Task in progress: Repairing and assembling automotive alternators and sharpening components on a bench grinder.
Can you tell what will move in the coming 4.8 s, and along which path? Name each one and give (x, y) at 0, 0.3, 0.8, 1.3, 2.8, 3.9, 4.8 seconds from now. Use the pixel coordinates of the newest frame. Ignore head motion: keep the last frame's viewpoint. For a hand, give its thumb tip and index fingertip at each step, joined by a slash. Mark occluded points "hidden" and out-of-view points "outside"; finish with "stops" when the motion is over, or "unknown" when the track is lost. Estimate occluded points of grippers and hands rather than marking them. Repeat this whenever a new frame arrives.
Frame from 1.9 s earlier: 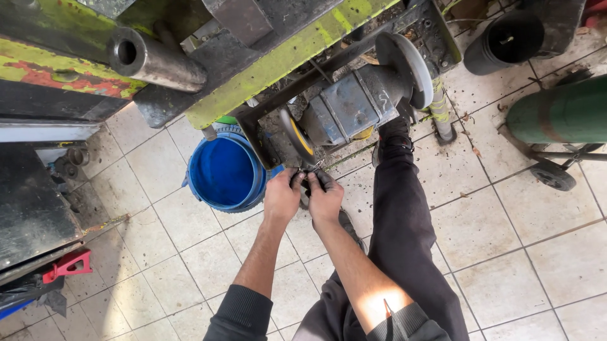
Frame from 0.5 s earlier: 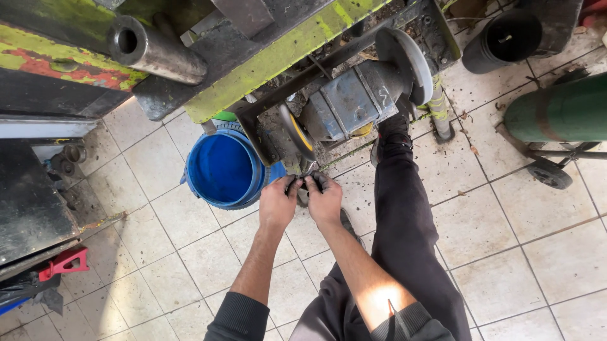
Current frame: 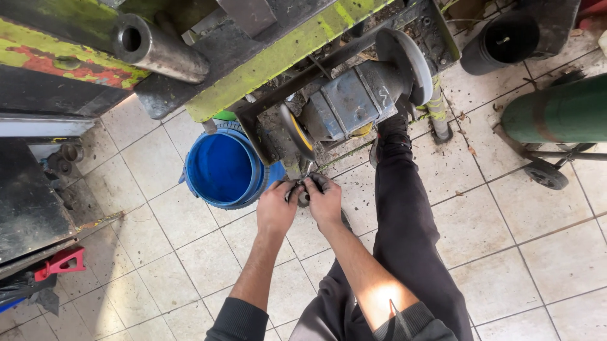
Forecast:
small black alternator part with metal terminals: (303, 186) (303, 193) (309, 190) (313, 185) (321, 190) (316, 179) (317, 181)
left hand: (302, 189)/(296, 186) (307, 199)/(299, 195) (310, 195)/(306, 191) (311, 187)/(309, 186) (315, 182)/(315, 181) (308, 173)/(309, 170) (312, 171)/(312, 169)
right hand: (310, 179)/(306, 177) (310, 180)/(309, 175) (315, 179)/(313, 179) (317, 173)/(316, 174) (327, 177)/(327, 177) (317, 170)/(321, 167) (318, 168)/(323, 165)

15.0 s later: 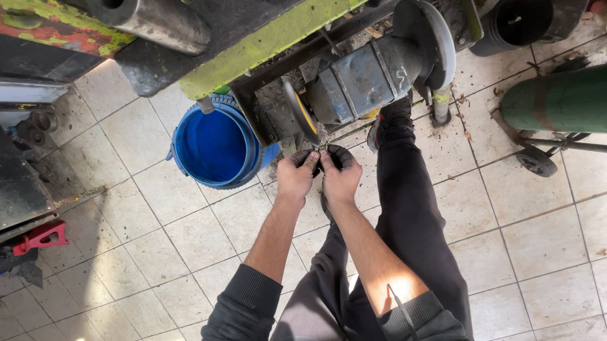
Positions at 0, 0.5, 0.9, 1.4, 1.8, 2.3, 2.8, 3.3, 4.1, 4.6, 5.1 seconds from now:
small black alternator part with metal terminals: (320, 159) (320, 160) (317, 160) (315, 162) (313, 164) (312, 164) (312, 171) (317, 169) (326, 169) (324, 163) (322, 160)
left hand: (313, 152)/(314, 153) (318, 162)/(315, 157) (318, 162)/(314, 158) (317, 166)/(314, 161) (315, 170)/(311, 164) (314, 169)/(310, 164) (309, 168)/(308, 163) (313, 162)/(312, 157) (318, 165)/(319, 159) (318, 160)/(318, 154) (318, 159)/(318, 153)
right hand: (324, 150)/(329, 148) (326, 149)/(331, 145) (323, 147)/(327, 143) (320, 151)/(323, 146) (317, 154)/(320, 149) (317, 155)/(320, 150) (315, 160)/(320, 156) (322, 155)/(327, 150) (325, 162)/(329, 155) (327, 153)/(331, 148) (327, 154)/(329, 146)

